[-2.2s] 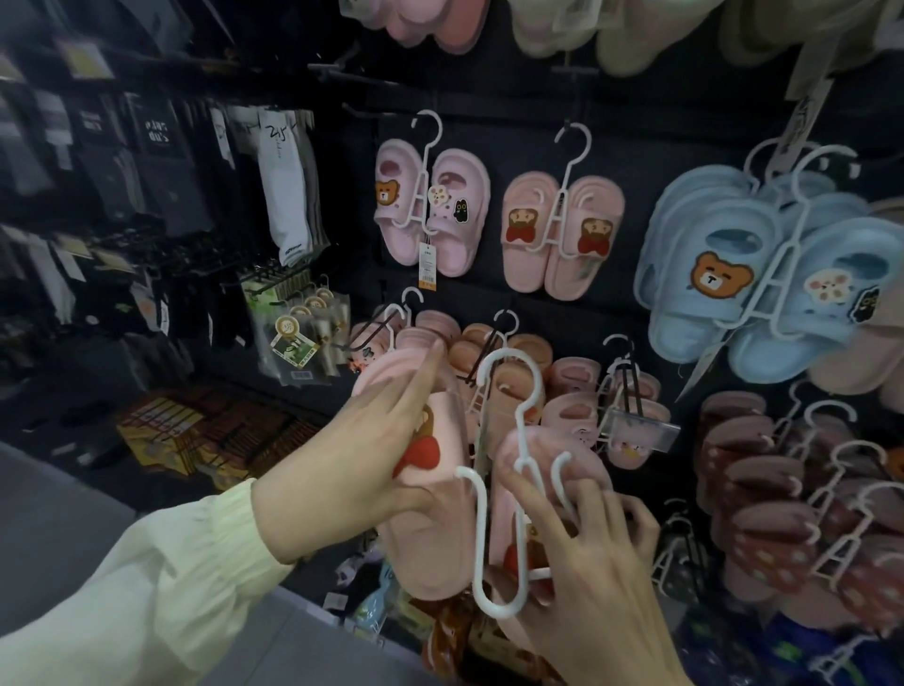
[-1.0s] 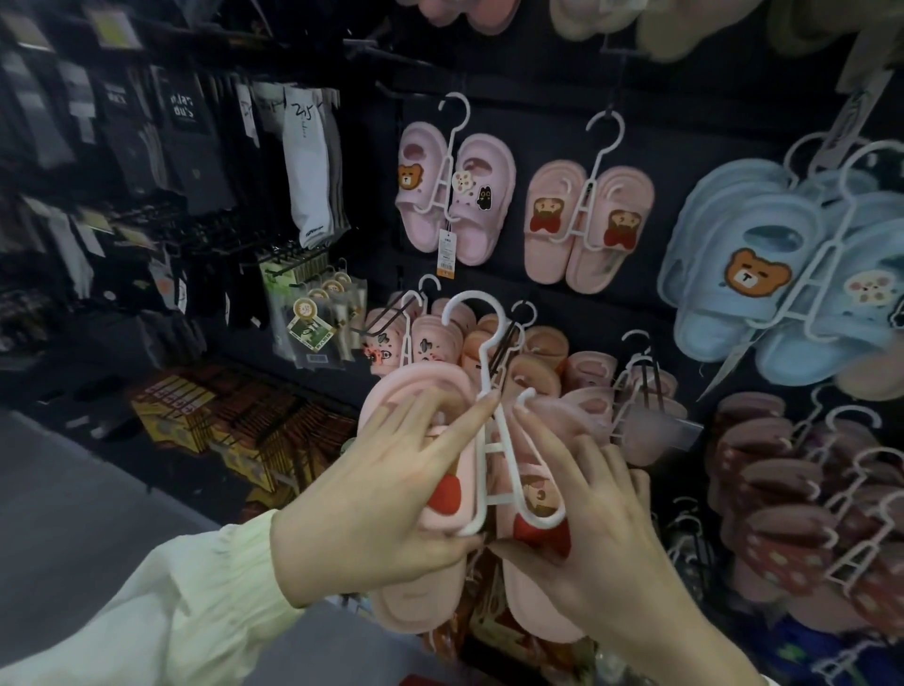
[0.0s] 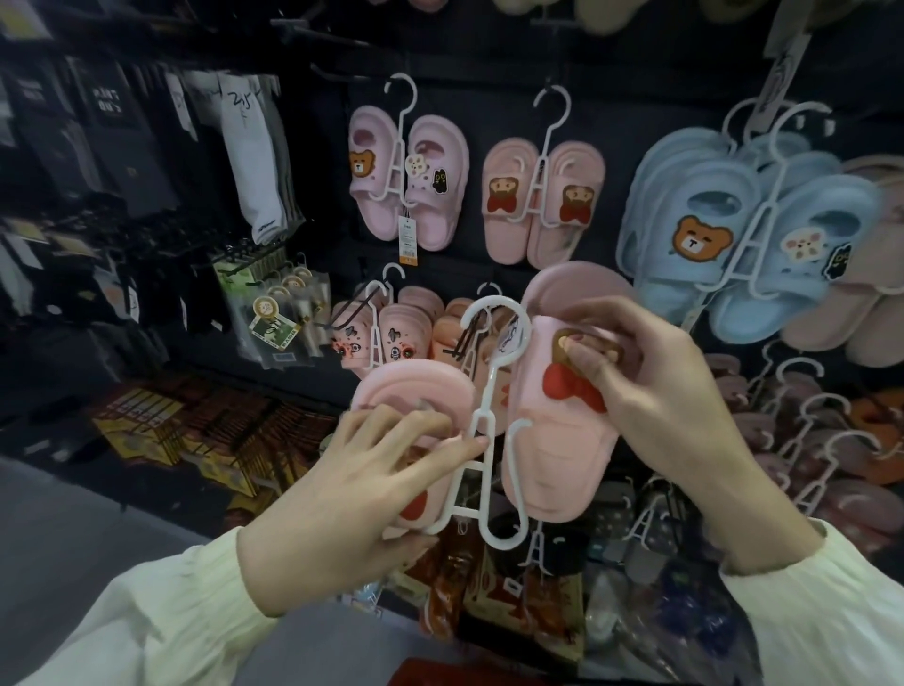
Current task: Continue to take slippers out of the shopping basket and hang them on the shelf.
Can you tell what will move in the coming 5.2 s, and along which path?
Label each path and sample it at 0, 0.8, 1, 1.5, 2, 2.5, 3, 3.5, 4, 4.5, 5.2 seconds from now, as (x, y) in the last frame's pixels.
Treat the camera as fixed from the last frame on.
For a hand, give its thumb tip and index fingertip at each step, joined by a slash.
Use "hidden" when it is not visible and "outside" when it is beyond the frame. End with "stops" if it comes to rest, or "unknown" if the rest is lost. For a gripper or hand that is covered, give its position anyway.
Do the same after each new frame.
pink slipper with red-bow girl charm (left foot): (410, 453) (438, 380) (465, 331) (483, 216) (482, 211) (491, 199) (495, 192) (504, 198) (504, 198) (504, 198) hidden
pink slipper with red-bow girl charm (right foot): (568, 392) (562, 389) (583, 350) (600, 235) (567, 229) (567, 212) (574, 209) (574, 204) (574, 204) (574, 204) hidden
white plastic slipper hanger: (484, 427) (505, 345) (529, 300) (540, 184) (527, 191) (535, 182) (537, 173) (544, 169) (544, 169) hidden hidden
left hand: (430, 540)/(473, 436) (469, 446)/(492, 367) (491, 399)/(516, 331) (499, 274)/(527, 208) (486, 259)/(522, 182) (495, 247)/(526, 173) (511, 237)/(526, 174) (506, 284)/(517, 228) (486, 392)/(485, 330) (474, 507)/(472, 459) outside/(429, 684)
right hand: (568, 345)/(556, 316) (520, 465)/(538, 352) (543, 413)/(567, 305) (550, 286)/(569, 182) (535, 263)/(547, 184) (544, 243)/(552, 185) (541, 229)/(552, 172) (520, 292)/(533, 217) (492, 404)/(499, 324) (483, 526)/(481, 444) outside/(462, 650)

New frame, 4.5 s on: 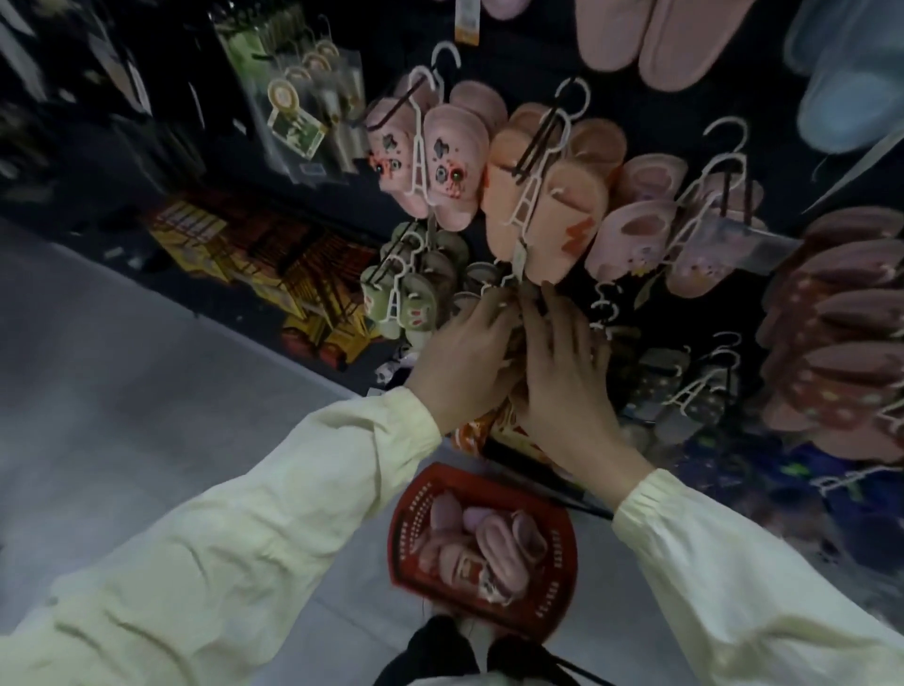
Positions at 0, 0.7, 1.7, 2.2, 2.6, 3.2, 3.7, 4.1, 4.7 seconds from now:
pink slipper with red-bow girl charm (left foot): hidden hidden (461, 561) (459, 569) (458, 569) (448, 574) (430, 568) (407, 569) (415, 578)
pink slipper with ridged sole: (501, 552) (501, 552) (495, 552) (489, 550) (491, 542) (493, 570) (513, 570) (513, 574) (490, 566)
left hand: (513, 363)/(517, 311) (458, 533)/(451, 497) (468, 598)/(473, 560) (485, 595)/(466, 555) (485, 570)/(465, 552) (461, 580)/(469, 533) (444, 568)/(442, 524) (422, 576)/(426, 528) (433, 579)/(430, 534)
right hand: (520, 383)/(531, 295) (485, 531)/(483, 477) (506, 573)/(515, 558) (494, 569)/(502, 556) (500, 570)/(507, 547) (522, 596)/(502, 559) (535, 596)/(528, 561) (540, 600)/(537, 566) (449, 571)/(439, 565)

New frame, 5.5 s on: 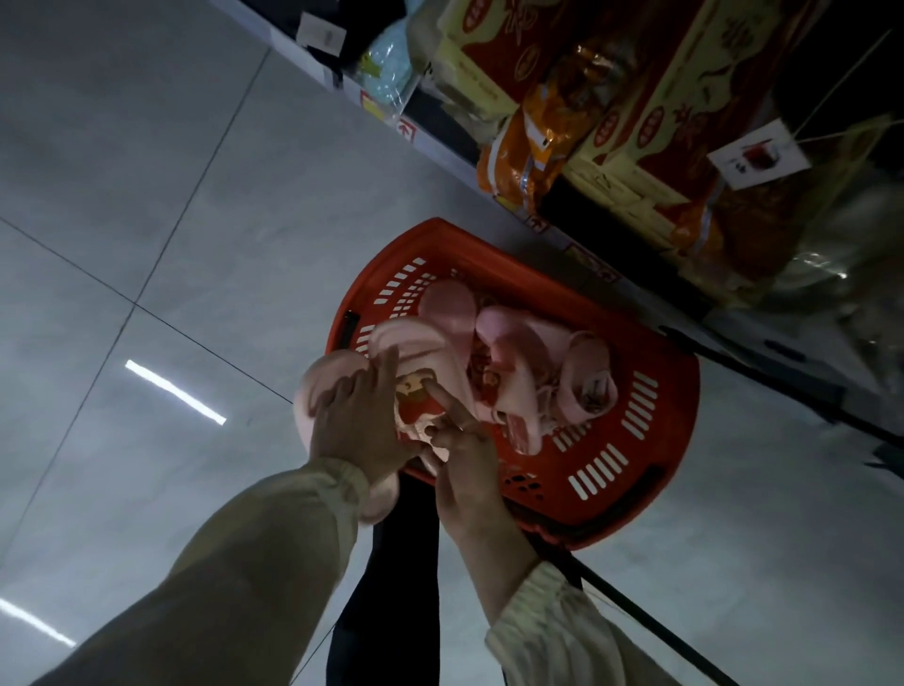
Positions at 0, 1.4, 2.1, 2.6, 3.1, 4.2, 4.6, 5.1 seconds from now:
pink slipper with red-bow girl charm (left foot): (343, 436) (351, 414) (360, 453) (265, 586) hidden hidden hidden hidden
pink slipper with red-bow girl charm (right foot): (421, 389) (453, 418) (517, 554) hidden hidden hidden hidden hidden
white plastic slipper hanger: hidden hidden (626, 420) (772, 526) outside hidden hidden hidden
left hand: (432, 437)/(390, 347) (422, 419)/(410, 371) (447, 459)/(436, 401) (448, 607)/(438, 458) outside/(171, 640) unknown
right hand: (424, 444)/(417, 387) (557, 398)/(563, 378) (709, 464)/(684, 463) outside outside unknown

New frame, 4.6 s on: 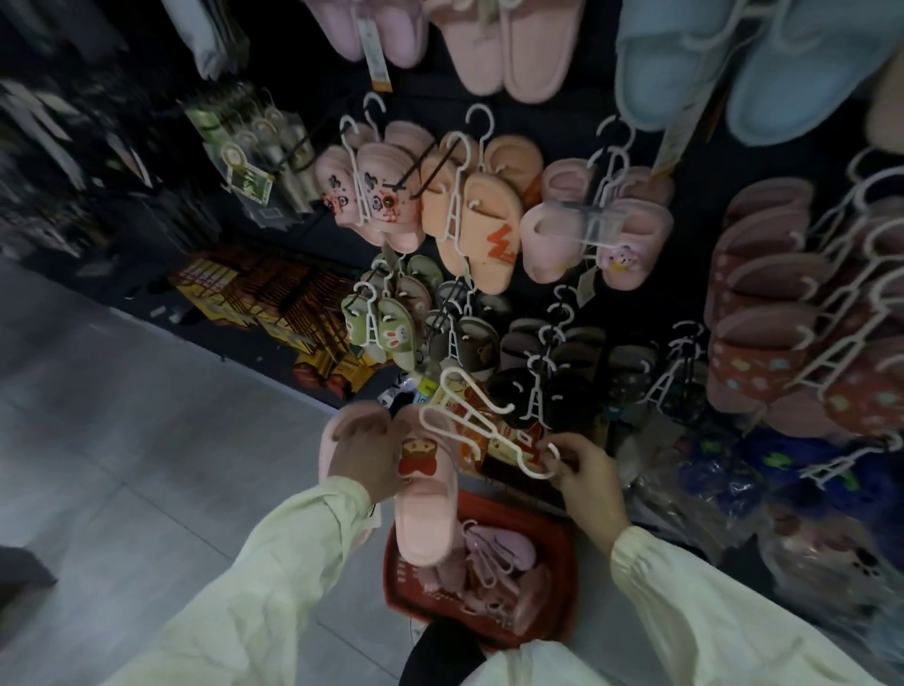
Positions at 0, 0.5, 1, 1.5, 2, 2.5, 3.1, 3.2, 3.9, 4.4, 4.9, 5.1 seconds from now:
pink slipper with red-bow girl charm (left foot): (353, 467) (343, 365) (346, 303) (282, 228) (231, 267) (155, 338) (156, 328) (158, 322) (200, 331) (224, 324) (206, 333) (201, 327)
pink slipper with red-bow girl charm (right foot): (425, 484) (428, 398) (440, 345) (365, 275) (279, 324) (244, 343) (237, 270) (237, 259) (212, 213) (224, 244) (255, 318) (272, 341)
white plastic slipper hanger: (487, 421) (486, 366) (467, 382) (326, 319) (217, 398) (186, 401) (198, 336) (198, 327) (177, 308) (185, 311) (235, 289) (245, 273)
left hand: (409, 472)/(407, 418) (408, 389)/(400, 333) (431, 344)/(440, 249) (363, 273)/(382, 182) (275, 305)/(324, 218) (202, 375)/(226, 218) (176, 420)/(205, 272) (176, 418)/(202, 304) (210, 406)/(217, 287) (235, 390)/(238, 287) (223, 397)/(237, 278) (223, 390)/(232, 273)
right hand: (550, 461)/(537, 448) (596, 345)/(569, 324) (479, 262)/(460, 244) (343, 153)/(334, 147) (249, 250)/(246, 242) (207, 260)/(216, 259) (197, 186)/(207, 194) (196, 180)/(204, 186) (141, 141)/(187, 148) (181, 149)/(188, 172) (211, 186)/(250, 191) (242, 254)/(265, 252)

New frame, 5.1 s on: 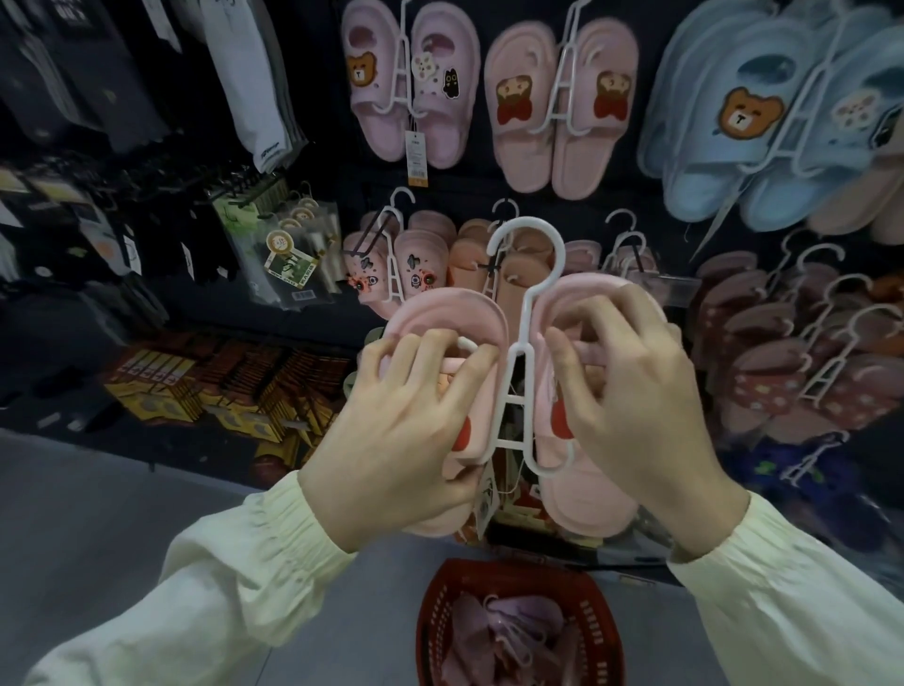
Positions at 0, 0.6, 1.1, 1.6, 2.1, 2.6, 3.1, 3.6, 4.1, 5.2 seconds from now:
pink slipper with red-bow girl charm (left foot): (444, 407) (450, 372) (510, 294) (551, 163) (536, 96) (527, 117) (524, 115) (520, 101) (522, 72) hidden
pink slipper with red-bow girl charm (right foot): (590, 405) (559, 380) (617, 304) (688, 172) (661, 106) (634, 116) (622, 115) (613, 110) (614, 96) hidden
white plastic slipper hanger: (520, 351) (518, 325) (579, 245) (635, 103) (609, 38) (586, 57) (580, 61) (576, 58) (571, 48) hidden
left hand: (475, 466)/(476, 353) (468, 424)/(467, 327) (525, 355)/(529, 256) (571, 235)/(565, 123) (560, 160)/(550, 55) (540, 164)/(542, 69) (542, 159)/(540, 73) (550, 155)/(537, 63) (567, 216)/(552, 132) (523, 571)/(504, 541)
right hand: (552, 333)/(558, 330) (524, 454)/(547, 328) (584, 362)/(600, 275) (625, 249)/(651, 150) (604, 181)/(624, 62) (592, 172)/(604, 71) (585, 169)/(597, 75) (582, 161)/(592, 76) (591, 234)/(609, 150) (562, 596)/(552, 541)

